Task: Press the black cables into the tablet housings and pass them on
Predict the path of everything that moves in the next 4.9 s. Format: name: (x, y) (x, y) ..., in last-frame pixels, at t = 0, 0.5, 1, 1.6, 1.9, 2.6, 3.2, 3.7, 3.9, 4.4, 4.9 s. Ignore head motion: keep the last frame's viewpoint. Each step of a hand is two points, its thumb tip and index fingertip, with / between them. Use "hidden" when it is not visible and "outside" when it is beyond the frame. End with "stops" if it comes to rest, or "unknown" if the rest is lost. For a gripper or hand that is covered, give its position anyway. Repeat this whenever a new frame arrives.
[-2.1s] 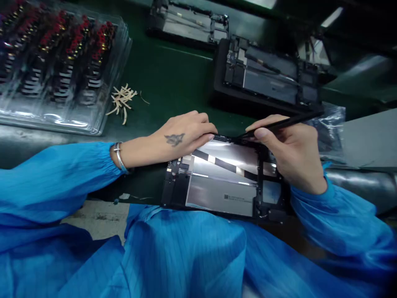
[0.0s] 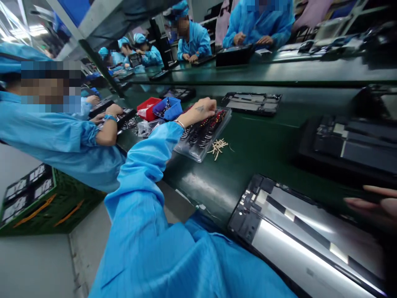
open black tablet housing: (378, 101) (378, 101) (378, 101) (378, 101) (378, 101) (378, 101) (378, 101) (324, 98) (330, 94) outside outside
black plastic pry stick: hidden hidden (364, 198) (396, 200) (393, 198) (361, 195) outside outside outside outside outside
thin black flex cable: hidden hidden (263, 108) (347, 172) (343, 182) (311, 167) (347, 169) (347, 191) (349, 199) (342, 202) (332, 194)
beige adhesive backing strip: hidden hidden hidden (348, 161) (353, 163) (221, 149) hidden hidden hidden hidden hidden
left hand: (212, 112)/(214, 111) (217, 117)/(220, 117) (254, 113)/(262, 114) (346, 218)/(345, 206) (334, 178)/(317, 175) (220, 142)/(225, 143) (345, 190)/(318, 192) (300, 106)/(290, 107) (322, 99)/(312, 97) outside outside

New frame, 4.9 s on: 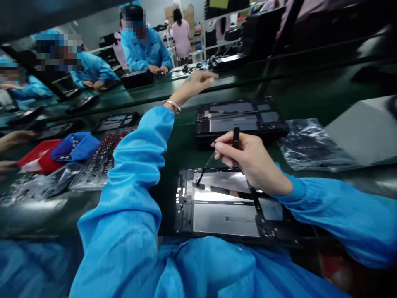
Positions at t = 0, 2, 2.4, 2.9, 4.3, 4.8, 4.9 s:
black plastic pry stick: (236, 141) hidden (234, 163) (232, 151) (260, 169) stops
thin black flex cable: (206, 166) hidden (203, 188) (208, 160) (231, 176) stops
left hand: (213, 82)/(216, 85) (140, 245)/(146, 239) (184, 199)/(179, 190) (212, 154)/(204, 162) (211, 179)/(216, 177) stops

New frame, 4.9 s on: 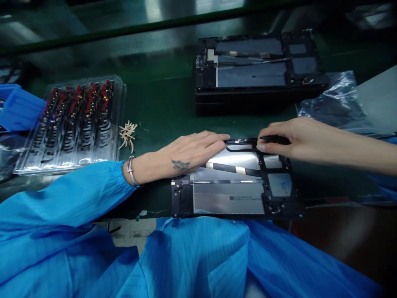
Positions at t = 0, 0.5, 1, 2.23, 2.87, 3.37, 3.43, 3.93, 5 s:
open black tablet housing: (233, 180) (233, 180) (233, 180) (225, 177) (233, 178) hidden hidden (313, 143) hidden
black plastic pry stick: (279, 139) (282, 137) (275, 143) (302, 239) (286, 231) outside hidden outside hidden
thin black flex cable: (239, 149) (241, 147) (242, 147) hidden (254, 141) hidden hidden hidden hidden
left hand: (212, 154)/(219, 153) (218, 158)/(220, 152) (219, 159)/(230, 146) (237, 139)/(240, 141) (250, 140)/(247, 136) (279, 88)/(253, 109) unknown

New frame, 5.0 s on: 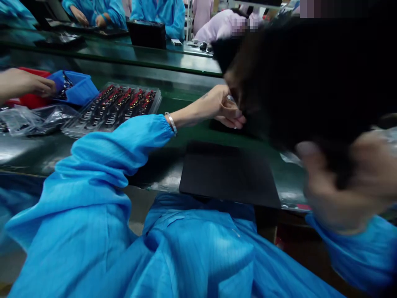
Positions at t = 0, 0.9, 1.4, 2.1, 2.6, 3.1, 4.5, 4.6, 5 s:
open black tablet housing: (310, 87) (226, 178) (226, 172) (226, 175) (226, 175) (226, 175) (229, 176) (229, 177) (229, 157)
black plastic pry stick: hidden (255, 133) (256, 136) (257, 141) (255, 142) (255, 141) (276, 127) (278, 127) (293, 128)
thin black flex cable: hidden (236, 154) (235, 153) (234, 152) (234, 153) (234, 152) (235, 154) (235, 155) (236, 136)
left hand: (242, 118)/(241, 112) (218, 146)/(220, 145) (226, 148)/(223, 156) (218, 146)/(220, 146) (218, 147)/(219, 147) (217, 147)/(219, 148) (226, 150)/(229, 145) (227, 152)/(224, 150) (233, 132)/(225, 135)

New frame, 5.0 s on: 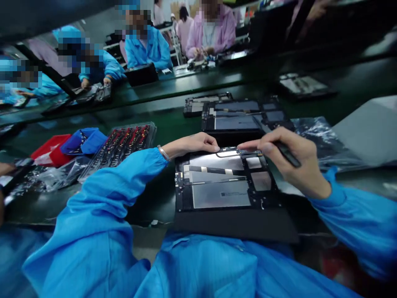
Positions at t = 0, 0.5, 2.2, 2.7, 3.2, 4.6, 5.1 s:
open black tablet housing: (225, 180) (227, 188) (254, 114) (224, 195) (284, 161) (251, 154) (196, 189)
black plastic pry stick: (277, 144) (298, 178) hidden (280, 221) (331, 256) (307, 177) (268, 216)
left hand: (222, 151)/(216, 155) (217, 142)/(217, 140) (222, 142)/(212, 136) (198, 153)/(202, 141) (215, 166)/(214, 162) (218, 154)/(217, 150) (201, 159)/(200, 148)
right hand: (259, 148)/(253, 151) (267, 188)/(260, 181) unknown

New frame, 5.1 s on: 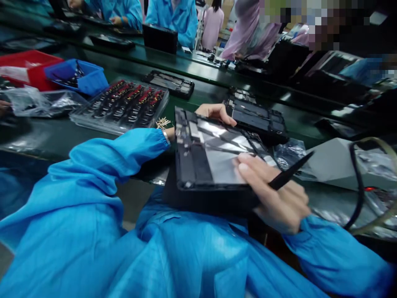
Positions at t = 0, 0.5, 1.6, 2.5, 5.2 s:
open black tablet housing: (220, 153) (311, 127) (276, 132) (219, 180) hidden
black plastic pry stick: (287, 175) (308, 198) (320, 166) (248, 199) (251, 156)
left hand: (233, 130)/(227, 123) (236, 132)/(227, 126) (234, 126)/(234, 122) (178, 140)/(180, 136) unknown
right hand: (242, 186)/(244, 168) (274, 172)/(292, 155) (297, 149)/(295, 137) (232, 207)/(219, 194) (239, 153)/(235, 141)

